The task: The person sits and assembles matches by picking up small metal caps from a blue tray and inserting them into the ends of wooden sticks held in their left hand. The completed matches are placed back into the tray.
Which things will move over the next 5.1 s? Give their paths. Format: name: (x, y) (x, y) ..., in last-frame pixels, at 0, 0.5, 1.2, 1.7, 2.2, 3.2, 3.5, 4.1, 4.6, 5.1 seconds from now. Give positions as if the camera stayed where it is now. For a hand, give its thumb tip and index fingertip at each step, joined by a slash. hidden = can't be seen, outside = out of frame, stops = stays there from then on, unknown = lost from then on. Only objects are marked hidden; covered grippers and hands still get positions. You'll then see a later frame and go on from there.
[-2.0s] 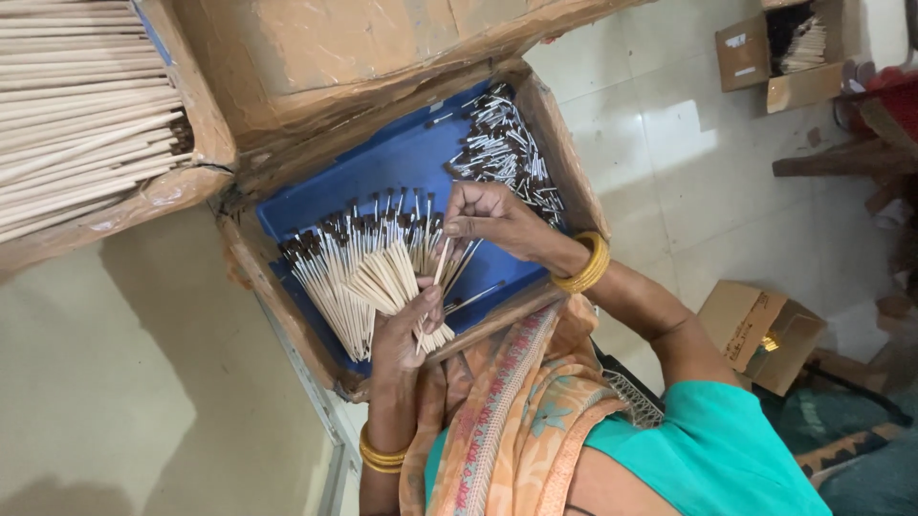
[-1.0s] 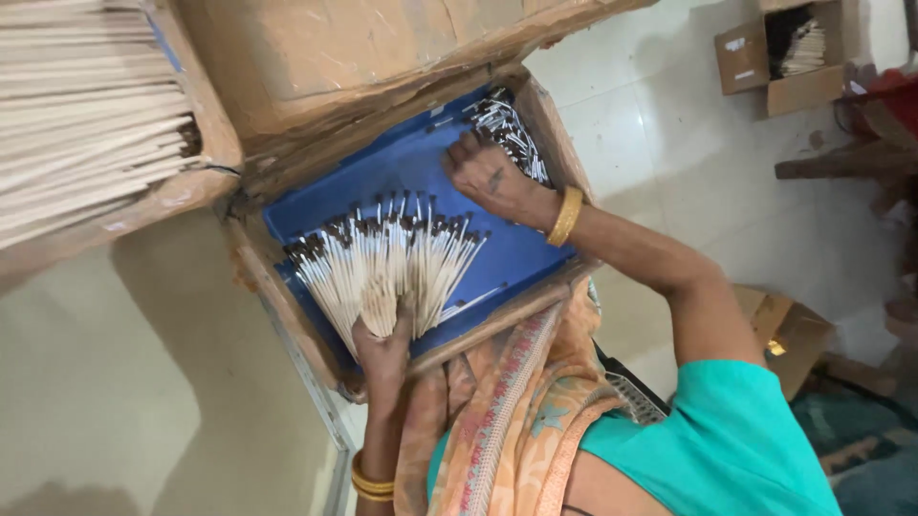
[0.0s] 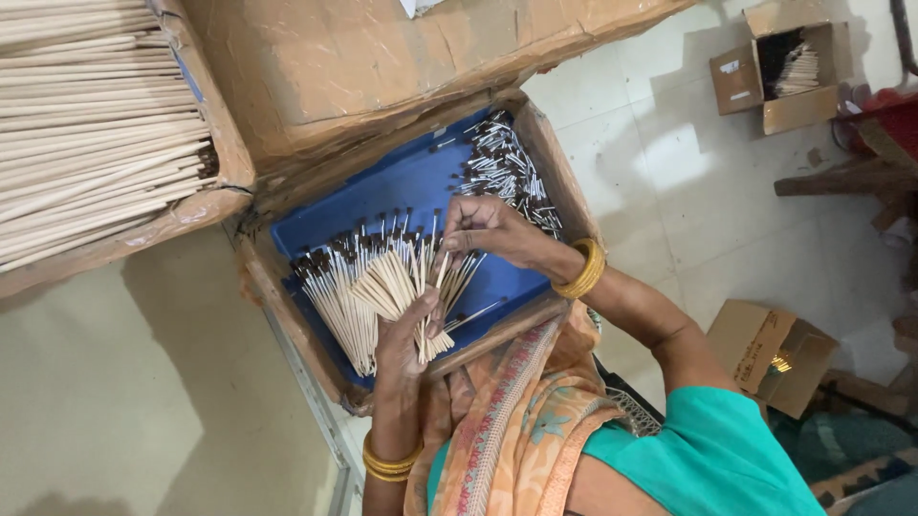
bundle of plain wooden sticks: (400, 297) (385, 306) (390, 289) (430, 310) (449, 290) (416, 294) (429, 301) (396, 314) (381, 309) (383, 317)
single wooden stick: hidden hidden hidden hidden hidden (444, 264) (457, 284) stops
left hand: (432, 293)/(429, 283) (401, 305)/(387, 289) (419, 291)/(421, 278) (439, 312)/(430, 290) (443, 311)/(435, 280) (445, 290)/(438, 276) (439, 306)/(422, 279) (422, 306)/(417, 298) (402, 308)/(400, 297) (406, 310)/(401, 299)
right hand: (451, 238)/(452, 239) (460, 161)/(451, 138) (442, 219)/(443, 220) (446, 240)/(449, 246) (483, 174)/(474, 166) (455, 231)/(459, 234) (457, 206)/(460, 207) (477, 185)/(475, 166) (471, 175)/(468, 154) (454, 176)/(454, 169)

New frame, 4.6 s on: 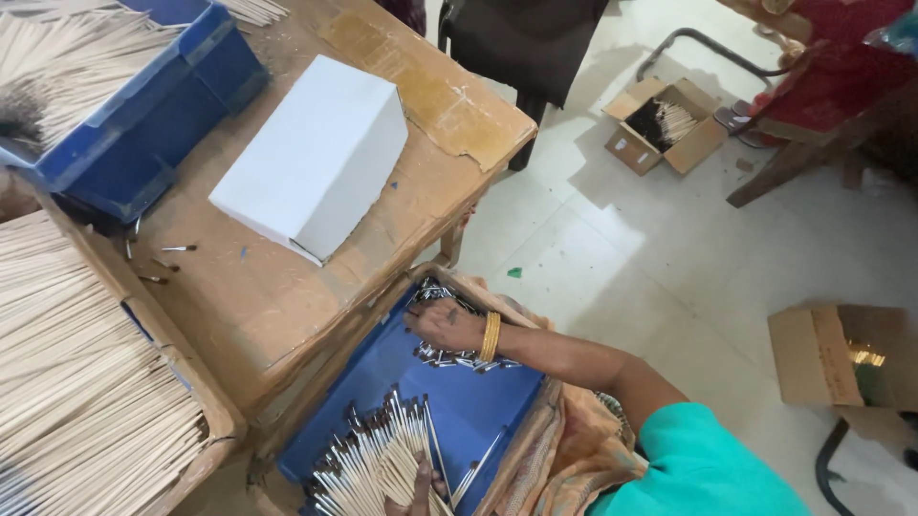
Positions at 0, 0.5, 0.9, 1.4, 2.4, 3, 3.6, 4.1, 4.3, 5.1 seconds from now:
bundle of plain wooden sticks: (404, 476) (401, 486) (406, 478) (413, 449) outside outside (406, 470) (404, 455) (399, 461) (415, 461)
single wooden stick: hidden hidden hidden (436, 419) (424, 464) (417, 465) hidden hidden hidden hidden
left hand: (423, 466)/(419, 456) (419, 470)/(413, 460) (424, 462)/(414, 451) (434, 438)/(439, 427) outside outside (424, 459)/(422, 448) (426, 445)/(420, 432) (422, 448)/(417, 436) (434, 449)/(431, 441)
right hand: (422, 331)/(411, 317) (412, 336)/(411, 330) (428, 338)/(427, 337) (433, 369)/(434, 371) (415, 432)/(401, 404) (403, 438)/(391, 412) (413, 393)/(402, 386) (416, 366)/(401, 356) (415, 360)/(399, 339) (420, 365)/(402, 355)

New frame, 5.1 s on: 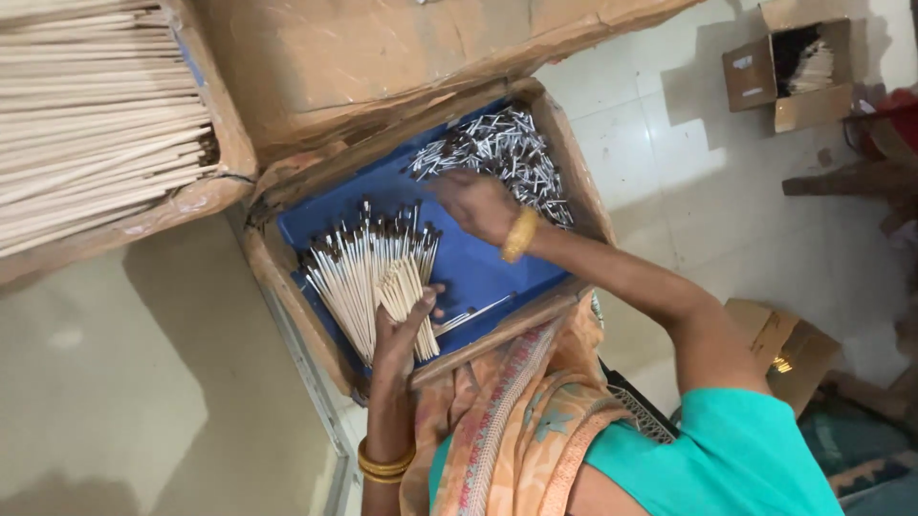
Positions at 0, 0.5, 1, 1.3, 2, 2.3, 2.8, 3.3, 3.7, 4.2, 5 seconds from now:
bundle of plain wooden sticks: (404, 298) (390, 310) (392, 295) (399, 295) (383, 313) (375, 305) (394, 300) (399, 319) (377, 313) (386, 304) (372, 324)
single wooden stick: hidden hidden hidden hidden hidden (410, 276) (432, 279) hidden hidden hidden hidden
left hand: (430, 296)/(427, 286) (415, 303)/(415, 295) (419, 291)/(421, 281) (428, 294)/(432, 284) (402, 308)/(385, 292) (408, 294)/(400, 282) (421, 297)/(423, 288) (412, 318)/(407, 304) (401, 305)/(398, 293) (417, 299)/(416, 288) (395, 313)/(404, 315)
right hand: (446, 207)/(432, 187) (432, 190)/(430, 178) (452, 212)/(449, 216) (459, 227)/(456, 231) (437, 192)/(433, 178) (435, 197)/(437, 189) (446, 234)/(449, 235) (437, 212)/(441, 200) (430, 202)/(434, 198) (435, 235)/(435, 238) (418, 191)/(411, 179)

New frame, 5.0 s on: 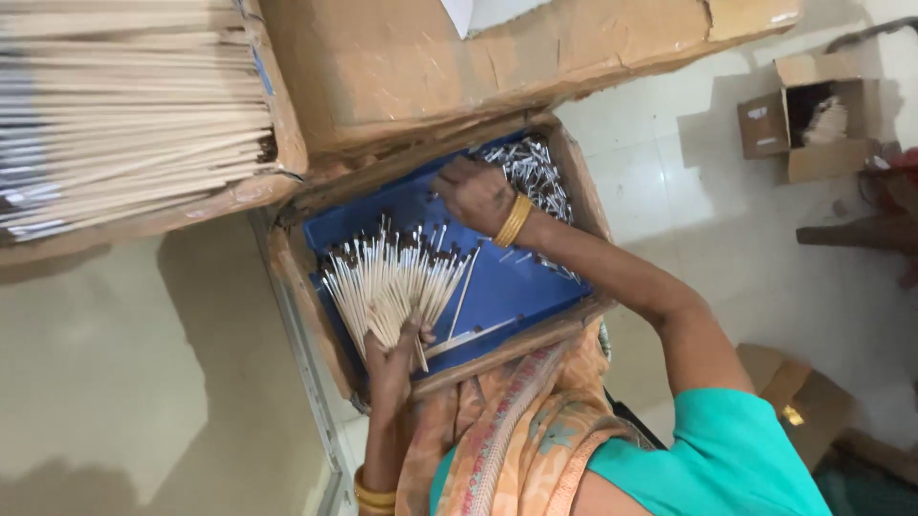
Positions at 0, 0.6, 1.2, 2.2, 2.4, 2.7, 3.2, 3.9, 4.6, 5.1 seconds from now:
bundle of plain wooden sticks: (390, 324) (402, 309) (418, 312) (402, 308) (401, 310) (400, 308) (430, 304) (389, 314) (436, 309) (381, 325)
single wooden stick: hidden hidden hidden hidden hidden hidden hidden (421, 285) (442, 271) hidden
left hand: (414, 314)/(421, 318) (437, 306)/(434, 293) (435, 312)/(431, 296) (433, 312)/(429, 304) (439, 313)/(431, 309) (437, 310)/(431, 312) (433, 318)/(424, 300) (422, 305)/(415, 290) (439, 315)/(435, 293) (405, 323)/(406, 313)
right hand: (446, 198)/(440, 187) (457, 242)/(459, 243) (448, 253)/(454, 251) (455, 233)/(455, 237) (455, 245)/(459, 246) (454, 250)/(453, 251) (451, 233)/(449, 226) (454, 210)/(458, 202) (441, 243)/(445, 248) (410, 204)/(406, 196)

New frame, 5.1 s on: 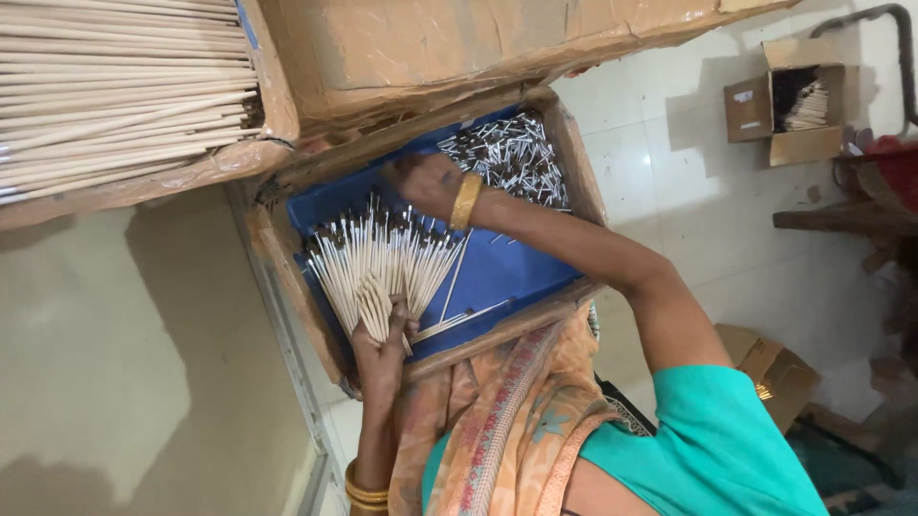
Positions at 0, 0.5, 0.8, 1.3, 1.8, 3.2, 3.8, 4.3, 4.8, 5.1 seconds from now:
bundle of plain wooden sticks: (376, 310) (393, 291) (406, 293) (416, 307) (381, 297) (396, 293) (436, 299) (425, 304) (389, 302) (393, 282)
single wooden stick: hidden hidden hidden hidden hidden (426, 271) (449, 263) (447, 270) hidden hidden
left hand: (401, 308)/(402, 297) (426, 293)/(428, 276) (433, 298)/(438, 290) (418, 312)/(413, 296) (418, 294)/(415, 284) (428, 289)/(426, 271) (444, 302)/(440, 289) (437, 306)/(430, 296) (406, 301)/(393, 279) (428, 282)/(428, 266)
right hand: (407, 185)/(402, 176) (452, 220)/(453, 224) (465, 233)/(467, 235) (442, 215)/(444, 209) (445, 204)/(446, 199) (455, 204)/(454, 203) (457, 236)/(460, 238) (453, 247)/(456, 246) (463, 181)/(451, 166) (466, 200)/(465, 200)

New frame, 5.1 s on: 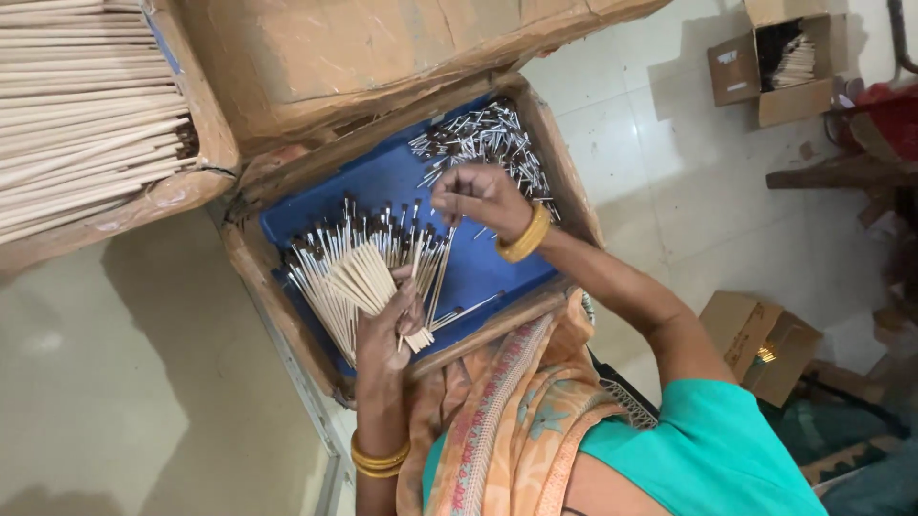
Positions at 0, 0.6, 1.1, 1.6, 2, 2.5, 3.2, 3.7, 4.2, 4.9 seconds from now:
bundle of plain wooden sticks: (374, 291) (421, 306) (373, 304) (386, 299) (408, 310) (365, 305) (422, 312) (372, 314) (384, 296) (436, 309)
single wooden stick: (415, 265) (434, 263) hidden hidden hidden hidden hidden hidden hidden hidden
left hand: (410, 288)/(409, 272) (419, 310)/(414, 289) (399, 303)/(399, 295) (414, 297)/(420, 286) (411, 317)/(409, 305) (402, 304)/(397, 292) (426, 315)/(426, 301) (396, 313)/(399, 303) (418, 295)/(418, 276) (437, 303)/(429, 288)
right hand: (440, 203)/(439, 203) (439, 230)/(436, 234) (424, 183)/(426, 175) (439, 231)/(439, 236) (440, 228)/(436, 229) (419, 197)/(421, 188) (441, 246)/(441, 251) (457, 200)/(448, 188) (436, 211)/(436, 212) (444, 238)/(449, 239)

